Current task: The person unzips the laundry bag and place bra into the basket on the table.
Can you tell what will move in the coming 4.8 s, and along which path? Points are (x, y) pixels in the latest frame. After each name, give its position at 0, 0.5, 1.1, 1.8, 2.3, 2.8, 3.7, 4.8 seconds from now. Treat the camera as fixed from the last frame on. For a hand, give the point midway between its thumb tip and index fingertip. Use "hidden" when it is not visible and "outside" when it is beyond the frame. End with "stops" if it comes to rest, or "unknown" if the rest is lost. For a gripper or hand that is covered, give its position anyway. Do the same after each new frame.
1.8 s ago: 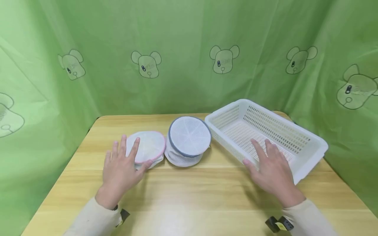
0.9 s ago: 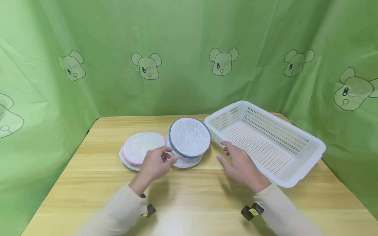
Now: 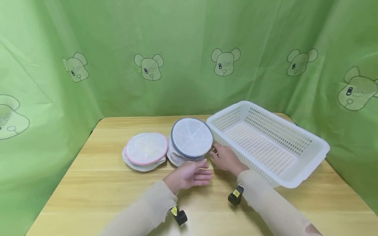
left hand: (216, 162) (215, 159) (215, 150) (211, 150) (210, 151) (208, 152) (203, 152) (196, 150)
right hand: (219, 149) (218, 153) (211, 156) (210, 159) (211, 159) (216, 157) stops

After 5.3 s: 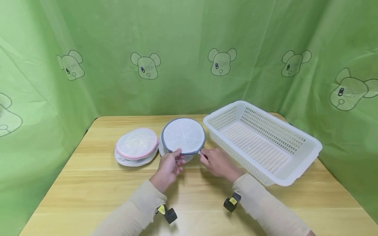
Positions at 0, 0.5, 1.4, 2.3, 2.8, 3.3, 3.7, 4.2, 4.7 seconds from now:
left hand: (191, 150) (189, 150) (184, 147) (182, 146) (180, 146) (177, 146) (177, 146) (174, 146) (174, 144)

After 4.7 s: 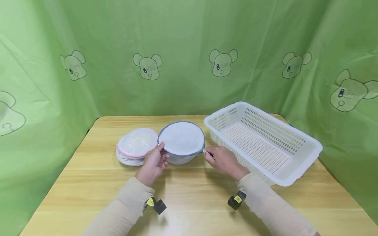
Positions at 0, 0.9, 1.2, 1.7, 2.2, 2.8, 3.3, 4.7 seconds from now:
white mesh laundry bag with gray-blue zipper rim: (181, 142) (183, 144) (183, 144) (190, 143) (189, 142) stops
left hand: (174, 144) (200, 154) (204, 154) (204, 152) (203, 154) (201, 153) (200, 152) (195, 152)
right hand: (218, 156) (212, 158) (209, 161) (208, 165) (208, 164) (209, 163) (211, 162) (214, 159)

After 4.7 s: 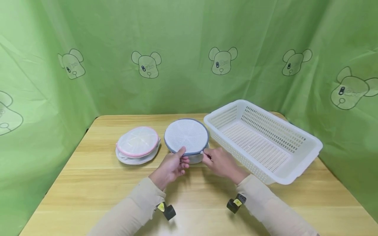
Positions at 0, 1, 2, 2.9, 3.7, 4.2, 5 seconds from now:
left hand: (195, 151) (194, 152) (194, 154) (190, 153) (196, 151) (207, 154) (204, 155)
right hand: (214, 158) (220, 154) (222, 152) (224, 153) (215, 156) (207, 161) (211, 160)

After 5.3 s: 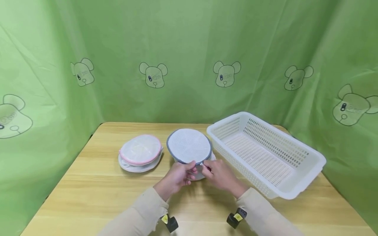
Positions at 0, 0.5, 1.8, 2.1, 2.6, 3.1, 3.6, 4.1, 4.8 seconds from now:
left hand: (206, 165) (204, 164) (200, 164) (198, 164) (194, 162) (193, 161) (190, 160) (188, 160) (186, 159)
right hand: (216, 170) (218, 168) (222, 167) (223, 167) (223, 166) (224, 165) (226, 165) stops

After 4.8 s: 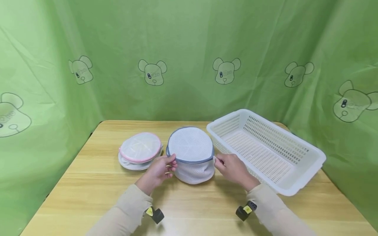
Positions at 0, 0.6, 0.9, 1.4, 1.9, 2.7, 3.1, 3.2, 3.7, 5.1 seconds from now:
left hand: (185, 157) (187, 157) (194, 159) (202, 161) (207, 165) (207, 165) (206, 165) (206, 165) (204, 165) (197, 163)
right hand: (228, 163) (226, 165) (225, 166) (220, 168) (215, 171) (217, 169) (220, 167) (220, 167) (224, 166) (226, 165)

